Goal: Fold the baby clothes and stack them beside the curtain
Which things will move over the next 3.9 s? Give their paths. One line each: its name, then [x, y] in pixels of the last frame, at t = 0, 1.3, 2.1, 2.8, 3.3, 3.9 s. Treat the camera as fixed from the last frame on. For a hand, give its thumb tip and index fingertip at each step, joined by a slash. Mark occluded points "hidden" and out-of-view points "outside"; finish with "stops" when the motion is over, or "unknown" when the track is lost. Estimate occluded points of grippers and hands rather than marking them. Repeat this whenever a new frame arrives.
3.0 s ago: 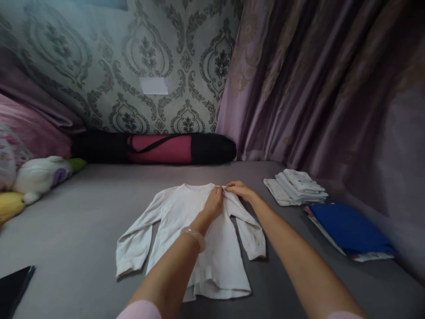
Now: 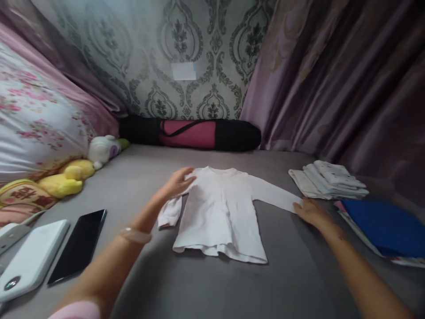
left hand: [196, 179]/[196, 173] [130, 200]/[140, 193] [136, 180]/[131, 180] [190, 179]/[192, 172] [153, 185]/[152, 178] [160, 191]/[167, 185]

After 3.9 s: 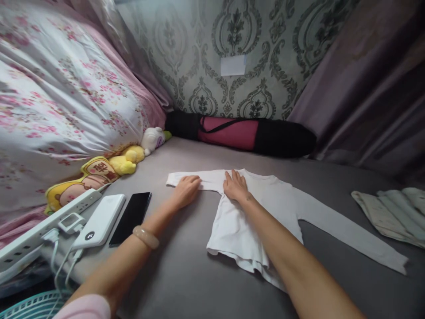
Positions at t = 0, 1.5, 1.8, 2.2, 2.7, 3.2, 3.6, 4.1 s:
white long-sleeved baby shirt: [258, 219] [259, 222] [259, 223] [258, 222] [259, 224] [260, 228] [264, 228] [254, 218]
left hand: [196, 186]/[202, 182] [216, 252]/[210, 234] [217, 248]/[215, 236] [216, 237]/[214, 226] [206, 240]/[214, 230] [205, 250]/[215, 253] [217, 251]/[228, 255] [312, 268]/[305, 260]
right hand: [225, 181]/[226, 172] [317, 278]/[313, 275] [314, 300]/[305, 274] [305, 289]/[300, 271] [330, 302]/[316, 283] [331, 315]/[308, 310] [331, 294]/[317, 293] [308, 223]/[301, 222]

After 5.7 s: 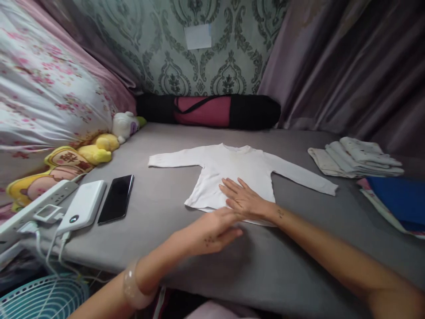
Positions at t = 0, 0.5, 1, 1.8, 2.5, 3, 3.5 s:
left hand: [240, 234]/[250, 222] [196, 165]/[201, 165] [196, 159]/[201, 160] [193, 159]/[199, 160] [197, 197]/[188, 203] [189, 202]/[182, 212] [187, 201]/[178, 212]
right hand: [227, 202]/[219, 187] [208, 213]/[205, 212] [200, 205]/[200, 209] [205, 171]/[205, 160] [203, 176]/[200, 166] [202, 182]/[200, 169] [202, 240]/[190, 225]

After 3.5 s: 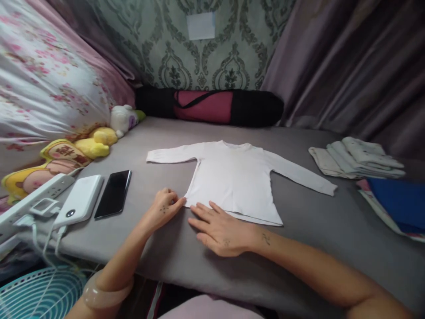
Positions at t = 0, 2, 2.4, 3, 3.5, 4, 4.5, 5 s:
left hand: [185, 199]/[176, 209] [261, 165]/[263, 159] [267, 170]/[265, 152] [269, 174]/[270, 156] [240, 148]/[235, 145] [227, 148]/[222, 143] [223, 148]/[220, 140] [221, 148]/[219, 142]
right hand: [200, 238]/[187, 222] [321, 182]/[323, 182] [335, 162]/[342, 164] [276, 122]/[277, 123] [260, 126]/[259, 127] [240, 145]/[236, 148] [236, 152]/[232, 149] [223, 156]/[225, 149]

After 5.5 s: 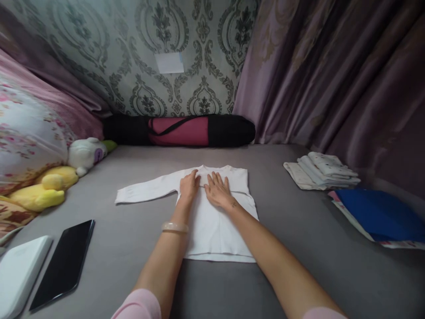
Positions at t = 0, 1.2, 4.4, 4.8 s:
left hand: [199, 176]/[198, 171] [201, 173]/[200, 170] [199, 148]/[196, 149] [202, 164]/[205, 162]
right hand: [206, 184]/[209, 175] [243, 168]/[241, 169] [209, 171]/[204, 172] [233, 164]/[223, 171]

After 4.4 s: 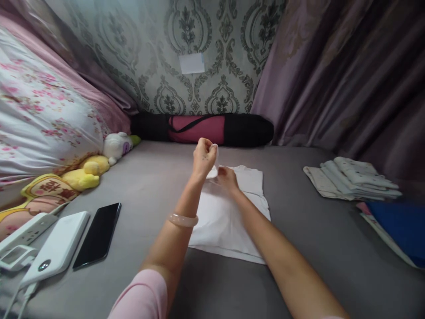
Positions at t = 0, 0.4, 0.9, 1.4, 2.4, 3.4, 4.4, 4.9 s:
left hand: [215, 146]/[213, 147] [217, 162]/[220, 160] [205, 177]/[208, 168] [209, 177]/[212, 167] [218, 176]/[209, 170] [217, 212]/[214, 193] [176, 252]/[185, 239] [178, 247]/[186, 245]
right hand: [223, 169]/[218, 170] [248, 165]/[237, 171] [249, 177]/[248, 175] [245, 177]/[243, 169] [237, 181]/[245, 174] [242, 215]/[240, 197] [289, 278]/[277, 258] [290, 266]/[275, 261]

